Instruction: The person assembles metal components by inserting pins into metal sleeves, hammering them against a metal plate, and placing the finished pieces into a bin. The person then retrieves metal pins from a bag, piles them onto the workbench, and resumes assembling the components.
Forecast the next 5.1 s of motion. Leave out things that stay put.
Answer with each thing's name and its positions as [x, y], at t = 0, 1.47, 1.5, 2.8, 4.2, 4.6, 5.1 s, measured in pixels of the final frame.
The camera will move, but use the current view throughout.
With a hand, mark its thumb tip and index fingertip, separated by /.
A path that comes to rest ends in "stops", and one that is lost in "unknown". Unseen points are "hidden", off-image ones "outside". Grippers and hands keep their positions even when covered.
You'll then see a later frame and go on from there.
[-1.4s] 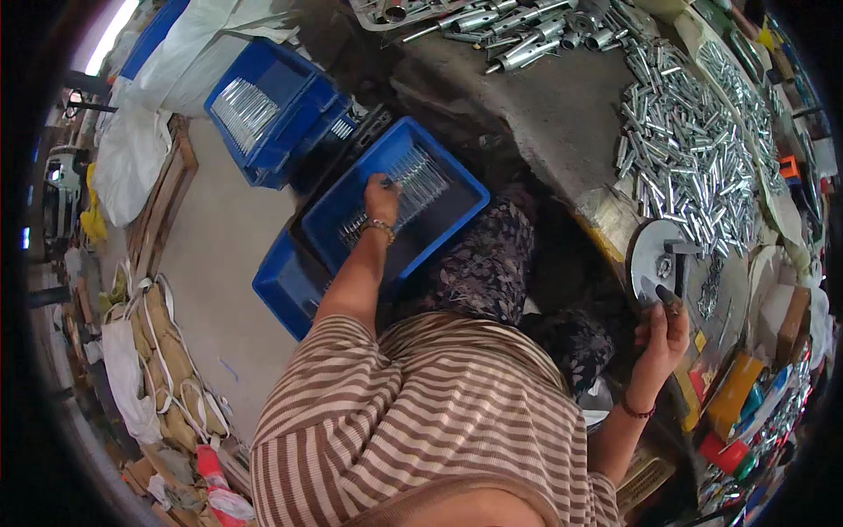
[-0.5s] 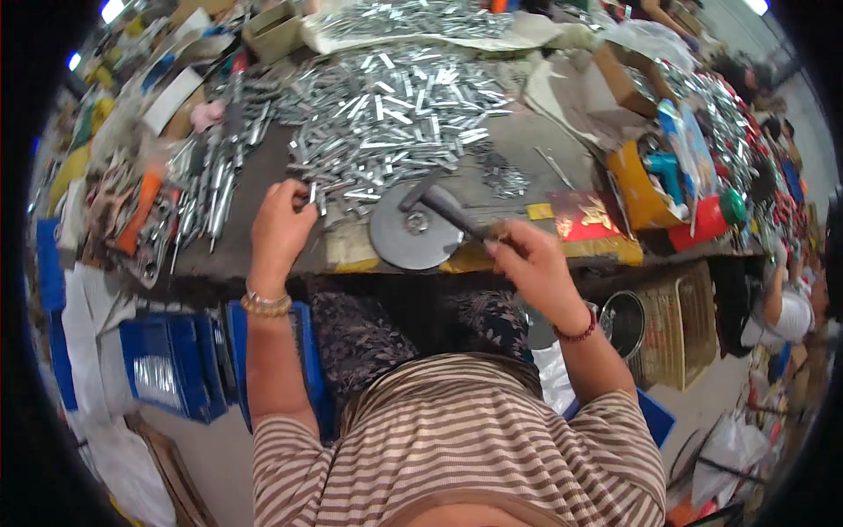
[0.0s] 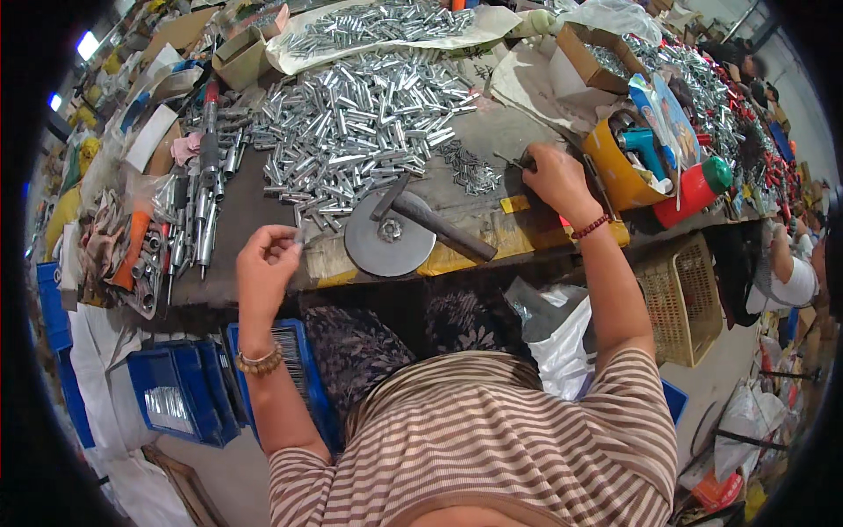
hammer with dark handle: [429, 221] [429, 221] [429, 221] [429, 221] [429, 221] [398, 214] [411, 232]
silver metal sleeve: [298, 236] [373, 256] [373, 257] [375, 259] [372, 253] [376, 256] [377, 257]
long thin metal pin: [510, 161] [387, 254] [387, 254] [408, 253] [376, 257] [398, 254] [405, 255]
left hand: [297, 250]/[295, 235] [367, 264]/[364, 254] [366, 264]/[364, 254] [367, 265]/[367, 254] [368, 266]/[364, 259] [367, 261]/[367, 252] [365, 264]/[367, 252]
right hand: [529, 172]/[535, 163] [412, 251]/[411, 248] [412, 251]/[411, 248] [474, 180]/[475, 175] [393, 258]/[388, 252] [416, 236]/[416, 222] [450, 256]/[433, 232]

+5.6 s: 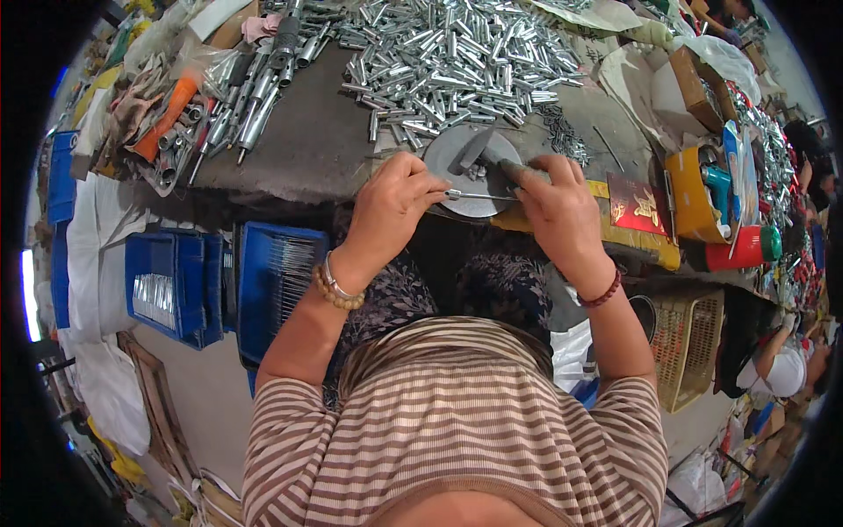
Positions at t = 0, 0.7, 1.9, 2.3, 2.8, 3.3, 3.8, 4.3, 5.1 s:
silver metal sleeve: [449, 194] [429, 200] hidden hidden hidden hidden hidden hidden hidden
long thin metal pin: [487, 198] [446, 244] hidden hidden hidden hidden hidden hidden hidden
silver metal sleeve: hidden hidden hidden hidden [405, 133] [444, 190] [444, 194] [449, 191] [439, 191]
long thin metal pin: [609, 149] [609, 149] [609, 149] [609, 149] [609, 149] [584, 152] [473, 196] [473, 193] hidden
left hand: [437, 196]/[442, 184] [431, 218]/[415, 185] [272, 270]/[269, 271] [365, 147]/[364, 130] [404, 139]/[401, 128] [429, 192]/[429, 181] [434, 201]/[434, 186] [435, 197]/[438, 187] [427, 198]/[433, 187]
right hand: [524, 194]/[517, 172] [456, 273]/[461, 255] [508, 213]/[508, 189] [492, 224]/[489, 214] [586, 171]/[590, 161] [578, 159]/[587, 149] [499, 206]/[503, 202] [501, 205]/[496, 198] [633, 165]/[641, 163]

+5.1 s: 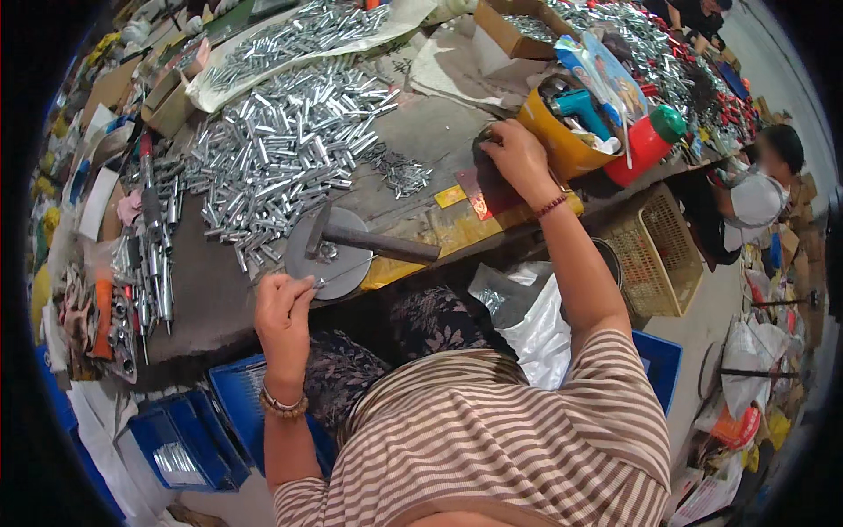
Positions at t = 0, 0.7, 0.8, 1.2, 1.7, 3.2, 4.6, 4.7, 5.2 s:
silver metal sleeve: [315, 282] [311, 276] [314, 278] [322, 278] [306, 276] [325, 277] [285, 310] [267, 328] [272, 411]
long thin metal pin: hidden hidden hidden hidden hidden [346, 261] [315, 345] [298, 360] [285, 411]
left hand: [310, 292]/[307, 282] [314, 289]/[310, 283] [315, 289]/[310, 284] [318, 288]/[313, 282] [312, 285]/[306, 282] [314, 285]/[314, 277] [294, 325]/[273, 309] [276, 338]/[256, 325] [277, 403]/[268, 410]
right hand: [487, 143]/[494, 136] [323, 270]/[296, 252] [321, 275]/[291, 250] [331, 270]/[306, 249] [330, 281]/[307, 271] [386, 269]/[360, 257] [369, 324]/[361, 300] [371, 299]/[361, 269] [380, 259]/[374, 237]

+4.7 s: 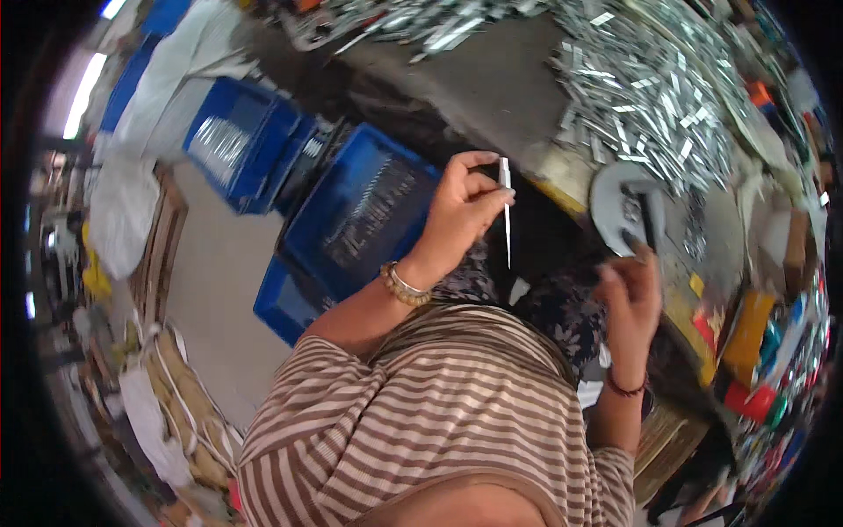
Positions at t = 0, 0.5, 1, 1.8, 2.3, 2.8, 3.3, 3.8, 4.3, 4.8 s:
silver metal sleeve: [504, 175] [352, 205] hidden hidden hidden hidden hidden hidden hidden hidden
long thin metal pin: [507, 232] [366, 219] hidden hidden hidden hidden hidden hidden hidden hidden
white woven bag of pins: [591, 389] [591, 389] [591, 389] [563, 378] [550, 380] [582, 406] [543, 368] [548, 363] [544, 355] [558, 371]
left hand: [507, 193]/[492, 160] [365, 206]/[350, 201] [352, 160]/[355, 162] [651, 218]/[664, 186] [618, 134]/[624, 101] [597, 101]/[598, 75] [601, 85]/[597, 62] [590, 76]/[588, 50] [599, 109]/[599, 77] [610, 129]/[616, 96]
right hand: [605, 270]/[621, 244] [634, 255]/[643, 237] [606, 297]/[601, 295] [528, 396]/[527, 394] [520, 412]/[519, 411] [578, 381]/[584, 382] [508, 404]/[488, 396] [502, 409]/[488, 409] [497, 404]/[491, 403] [537, 446]/[530, 445]

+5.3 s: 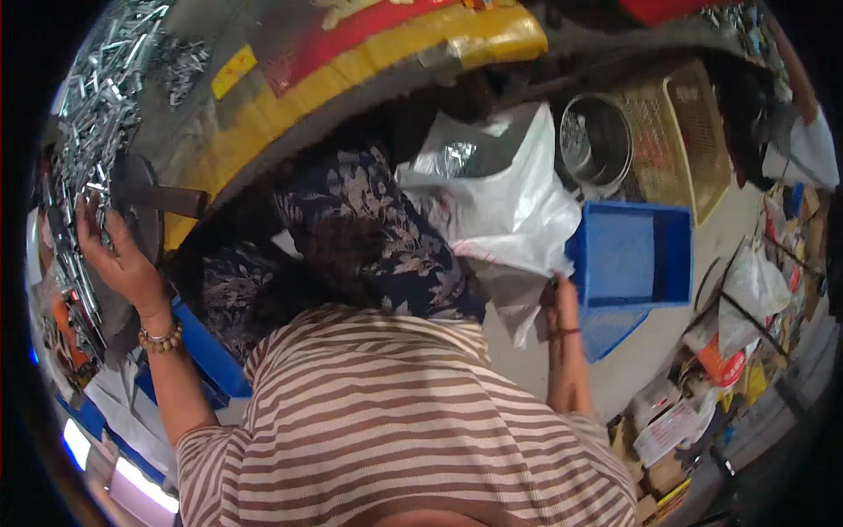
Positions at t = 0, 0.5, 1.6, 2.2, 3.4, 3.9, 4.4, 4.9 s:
bunch of long metal pins: hidden hidden hidden hidden hidden hidden [481, 194] [477, 170]
left hand: [106, 220]/[85, 207] [103, 240]/[82, 227] [101, 254]/[84, 233] [102, 253]/[85, 236] [105, 250]/[88, 232] [104, 250]/[90, 232] [108, 245]/[92, 228] [117, 230]/[98, 215]
right hand: [554, 269]/[551, 280] [517, 249]/[527, 258] [464, 226]/[479, 186] [478, 237]/[473, 204] [471, 235]/[465, 222] [475, 232]/[466, 213] [472, 214]/[476, 190] [465, 187]/[483, 164]

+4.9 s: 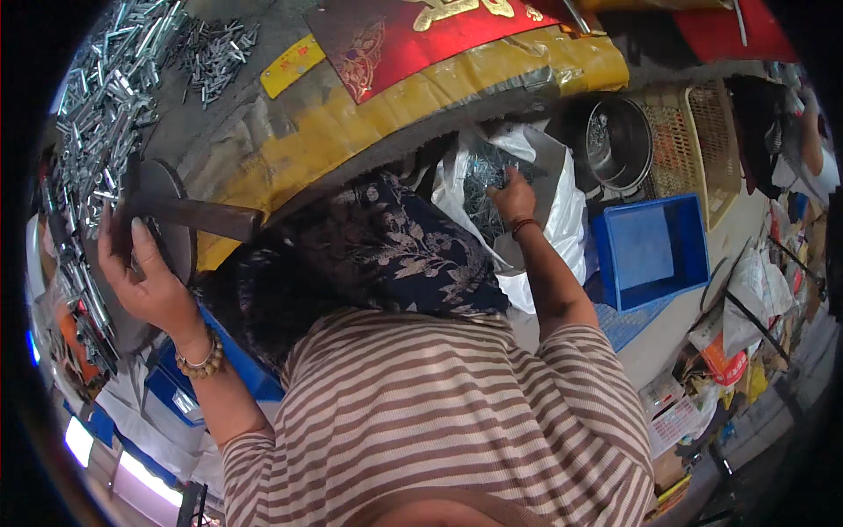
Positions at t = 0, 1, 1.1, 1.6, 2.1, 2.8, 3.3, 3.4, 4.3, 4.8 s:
bunch of long metal pins: [501, 174] [529, 153] [533, 153] [590, 181] [615, 24] outside stops
left hand: [134, 226]/[110, 208] [145, 208]/[117, 192] [147, 206]/[118, 190] [151, 204]/[121, 186] [166, 203]/[128, 184] [158, 201]/[125, 182] [134, 235]/[107, 216] [132, 234]/[105, 215] [119, 267]/[99, 250] [122, 256]/[100, 240]
right hand: [489, 191]/[506, 168] [522, 162]/[524, 152] [527, 162]/[529, 152] [603, 169]/[594, 162] outside outside [426, 157]/[426, 149] unknown

